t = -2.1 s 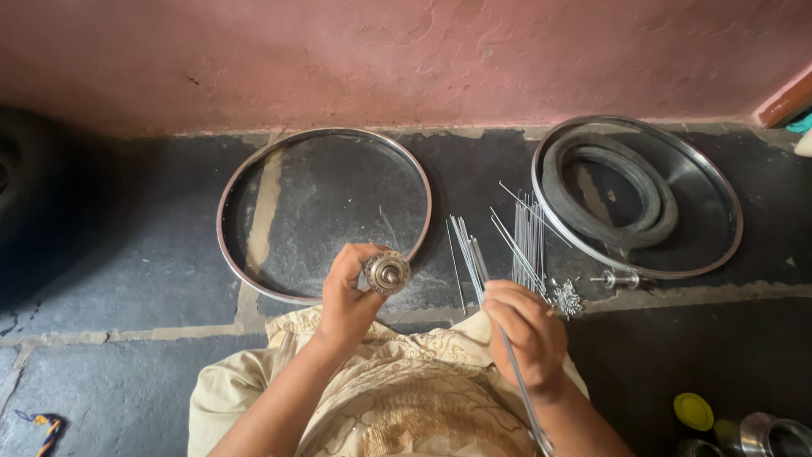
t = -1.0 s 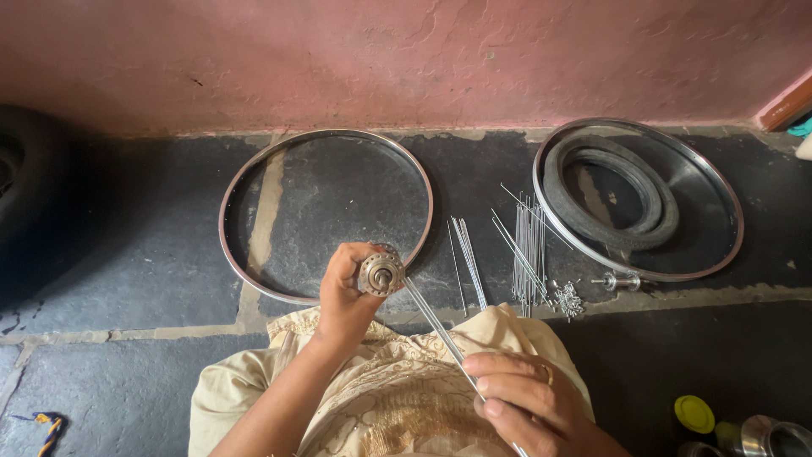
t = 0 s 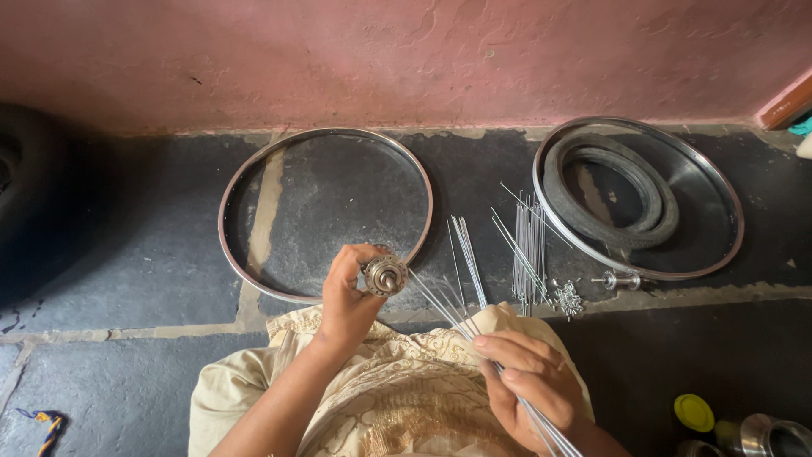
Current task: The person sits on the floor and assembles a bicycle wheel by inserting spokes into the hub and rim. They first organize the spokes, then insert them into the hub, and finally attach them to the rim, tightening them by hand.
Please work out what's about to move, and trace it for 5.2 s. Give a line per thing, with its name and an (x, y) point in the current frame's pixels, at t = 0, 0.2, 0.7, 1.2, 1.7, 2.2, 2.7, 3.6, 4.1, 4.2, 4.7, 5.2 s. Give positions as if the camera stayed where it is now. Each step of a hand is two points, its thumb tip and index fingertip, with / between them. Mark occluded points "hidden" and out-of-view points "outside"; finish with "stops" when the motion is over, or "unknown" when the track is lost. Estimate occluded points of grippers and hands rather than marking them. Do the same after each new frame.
metal wheel hub: (384, 275) (386, 277) (384, 276) (387, 273) (368, 259) (346, 300) (332, 253) (346, 243) (363, 277) (364, 277) (369, 283) (377, 289)
bunch of steel spokes: (492, 362) (497, 364) (509, 364) (458, 250) (491, 224) (561, 279) (574, 287) (559, 297) (569, 348) (536, 354) (480, 347) (465, 343)
left hand: (398, 279)/(383, 262) (399, 281)/(385, 263) (398, 280)/(383, 261) (398, 282)/(386, 258) (385, 275)/(370, 247) (345, 277)/(354, 284) (325, 235)/(339, 242) (350, 237)/(356, 228) (390, 279)/(379, 248) (387, 280)/(377, 248) (382, 282)/(381, 259) (385, 284)/(386, 255)
right hand: (479, 367)/(508, 363) (466, 353)/(495, 349) (453, 326)/(477, 332) (433, 272)/(441, 273) (479, 267)/(485, 259) (538, 296)/(539, 288) (538, 301)/(540, 286) (525, 309)/(527, 298) (584, 349)/(611, 346) (568, 373)/(597, 366) (529, 399)/(549, 392) (506, 391)/(512, 379)

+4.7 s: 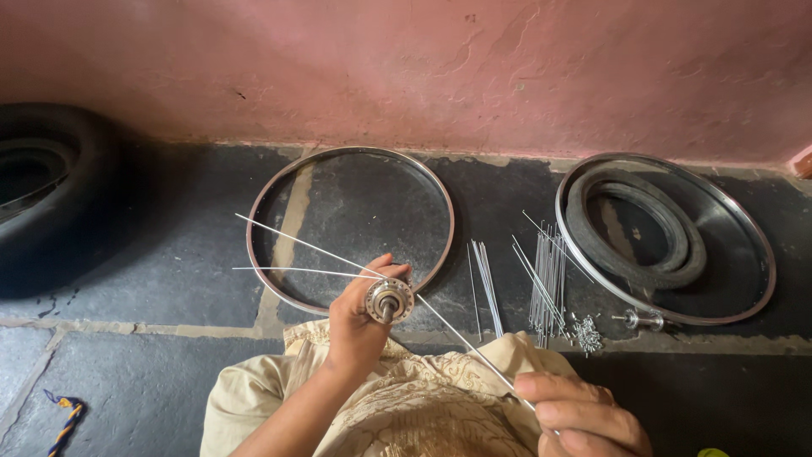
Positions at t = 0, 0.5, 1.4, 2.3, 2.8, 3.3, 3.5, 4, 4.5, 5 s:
metal wheel hub: (388, 300) (395, 306) (378, 281) (387, 290) (393, 291) (389, 287) (391, 287) (394, 290) (399, 290) (376, 284)
bunch of steel spokes: (497, 374) (483, 369) (579, 345) (552, 386) (465, 308) (571, 358) (564, 361) (572, 367) (452, 286) (324, 244)
left hand: (401, 300)/(402, 277) (404, 302)/(407, 274) (391, 295)/(388, 263) (394, 297)/(393, 266) (395, 300)/(399, 272) (394, 298)/(393, 269) (391, 300)/(392, 266) (393, 299)/(395, 271) (396, 298)/(398, 265) (376, 297)/(375, 266)
right hand: (546, 434)/(568, 428) (522, 423)/(529, 411) (505, 314)/(516, 302) (486, 348)/(498, 336) (433, 310)/(431, 293) (477, 325)/(495, 300) (470, 328)/(486, 308) (475, 326)/(493, 308) (437, 298)/(439, 262) (463, 282)/(465, 268)

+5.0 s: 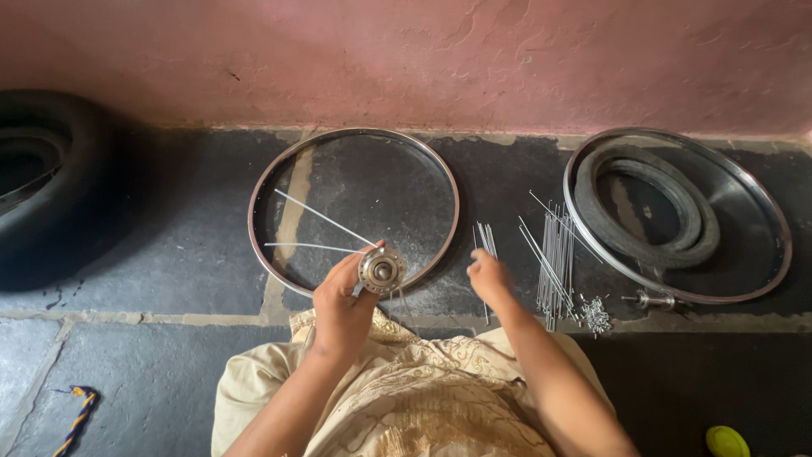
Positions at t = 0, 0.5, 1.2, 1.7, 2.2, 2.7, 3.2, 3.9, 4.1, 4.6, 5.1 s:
metal wheel hub: (381, 270) (354, 274) (372, 263) (397, 271) (408, 282) (412, 284) (419, 293) (408, 266) (409, 264) (410, 289) (441, 314)
bunch of steel spokes: (327, 231) (307, 238) (317, 175) (369, 187) (351, 228) (350, 229) (360, 231) (343, 237) hidden hidden hidden
single steel spoke: (480, 273) (481, 281) (485, 246) (595, 354) (586, 368) (619, 375) (480, 233) hidden hidden hidden hidden
left hand: (381, 283)/(379, 252) (366, 289)/(355, 258) (371, 280)/(360, 230) (412, 287)/(394, 246) (413, 295)/(401, 268) (408, 296)/(401, 271) (413, 304)/(409, 277) (400, 292)/(391, 260) (407, 295)/(380, 259) (402, 350)/(436, 306) (450, 357)/(451, 292)
right hand: (469, 265)/(471, 251) (484, 301)/(491, 297) (498, 273)/(490, 264) (689, 387)/(690, 360) (742, 423)/(765, 435) (756, 383)/(701, 377) (470, 248)/(463, 239) (394, 289)/(412, 228) (396, 288)/(418, 230) (411, 313)/(419, 244) (447, 347)/(421, 266)

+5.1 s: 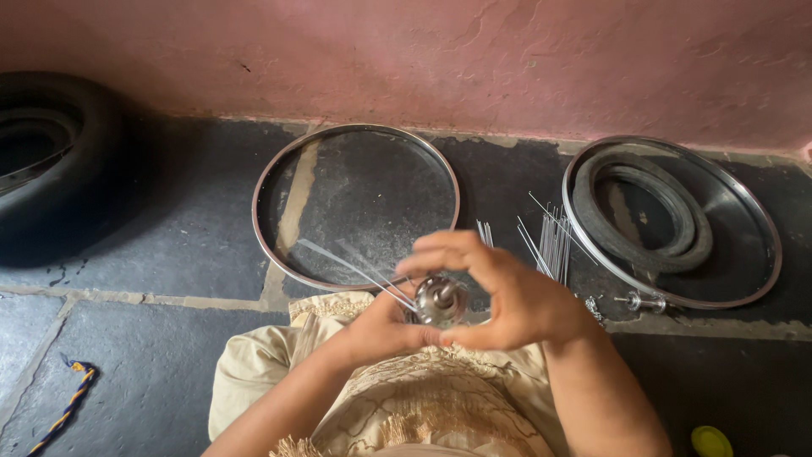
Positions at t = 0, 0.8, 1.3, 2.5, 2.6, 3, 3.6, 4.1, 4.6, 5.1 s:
metal wheel hub: (439, 301) (376, 278) (376, 281) (366, 275) (367, 275) (374, 284) (383, 289) (392, 291) (379, 280) (374, 277)
single steel spoke: hidden hidden hidden (489, 353) (480, 361) (496, 383) (481, 368) hidden hidden hidden
left hand: (446, 345)/(449, 283) (405, 303)/(404, 263) (413, 285)/(410, 245) (378, 275)/(368, 228) (379, 274)/(368, 227) (380, 280)/(375, 234) (396, 279)/(383, 238) (392, 286)/(392, 243) (388, 291)/(378, 236) (382, 302)/(366, 231)
right hand: (444, 331)/(422, 251) (484, 305)/(497, 300) (498, 303)/(509, 303) (577, 452)/(573, 443) outside/(565, 447) (553, 448)/(561, 438) (548, 451)/(558, 449) (472, 276)/(470, 250) (498, 309)/(509, 298) (505, 314)/(515, 317)

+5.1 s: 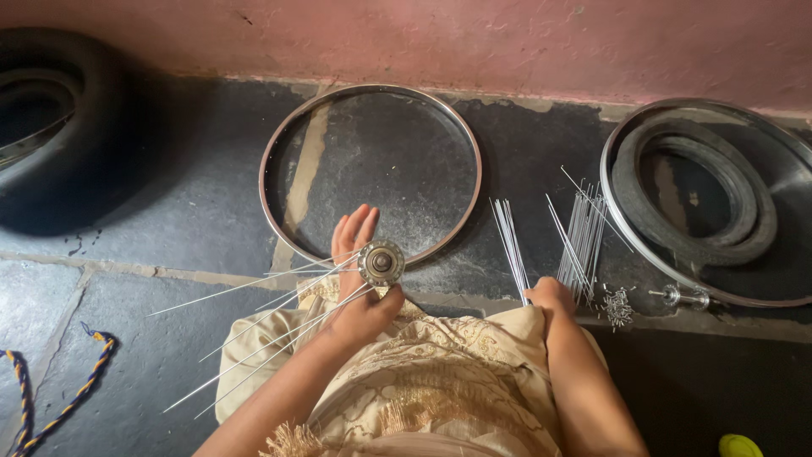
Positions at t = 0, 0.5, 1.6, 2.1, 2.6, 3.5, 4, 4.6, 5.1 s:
single steel spoke: hidden (526, 244) (562, 374) (600, 394) (435, 264) hidden hidden hidden hidden
left hand: (390, 288)/(374, 215) (394, 288)/(377, 212) (387, 272)/(385, 218) (396, 271)/(395, 224) (387, 274)/(388, 219) (408, 304)/(383, 210) (405, 274)/(382, 211) (413, 295)/(371, 216) (419, 292)/(374, 211)
right hand: (524, 293)/(534, 296) (546, 276)/(542, 268) (680, 436)/(679, 429) outside/(692, 436) (527, 235)/(516, 204) (530, 294)/(534, 293) (530, 302)/(535, 298) (526, 291)/(538, 284) (539, 282)/(547, 278)

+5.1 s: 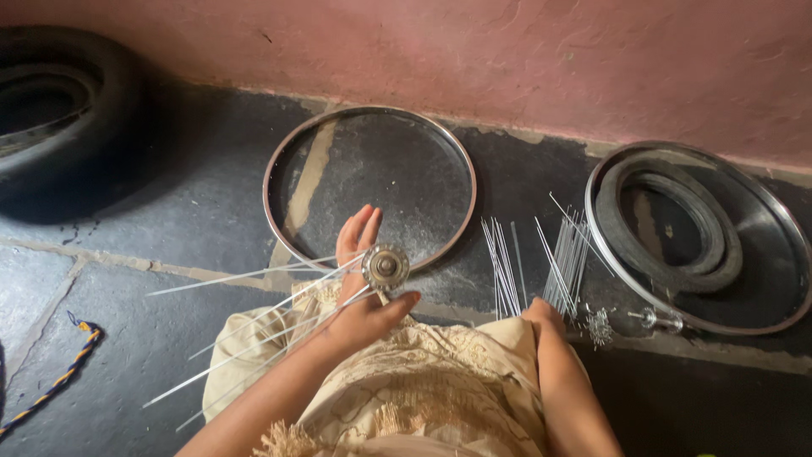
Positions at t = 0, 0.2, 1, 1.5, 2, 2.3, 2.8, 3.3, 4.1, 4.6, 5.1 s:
metal wheel hub: (386, 268) (386, 267) (384, 273) (387, 276) (391, 277) (395, 262) (393, 255) (398, 247) (415, 278) stops
single steel spoke: (520, 267) (533, 263) (555, 388) (559, 390) (556, 390) (601, 372) (453, 235) (421, 273) (435, 294) (457, 249) (583, 246)
left hand: (413, 298)/(377, 217) (417, 289)/(381, 215) (394, 285)/(382, 221) (393, 284)/(387, 226) (396, 283)/(391, 225) (391, 270)/(399, 208) (385, 259)/(397, 199) (389, 263)/(399, 196) (398, 283)/(416, 221) (408, 293)/(416, 224) (421, 295)/(422, 235)
right hand: (525, 305)/(532, 302) (545, 279)/(549, 281) outside/(686, 446) (673, 450)/(673, 444) (677, 450)/(670, 448) (698, 401)/(682, 404) (459, 222)/(453, 181) (435, 295)/(421, 290) (436, 291)/(424, 285) (452, 277)/(442, 277) (481, 280)/(472, 274)

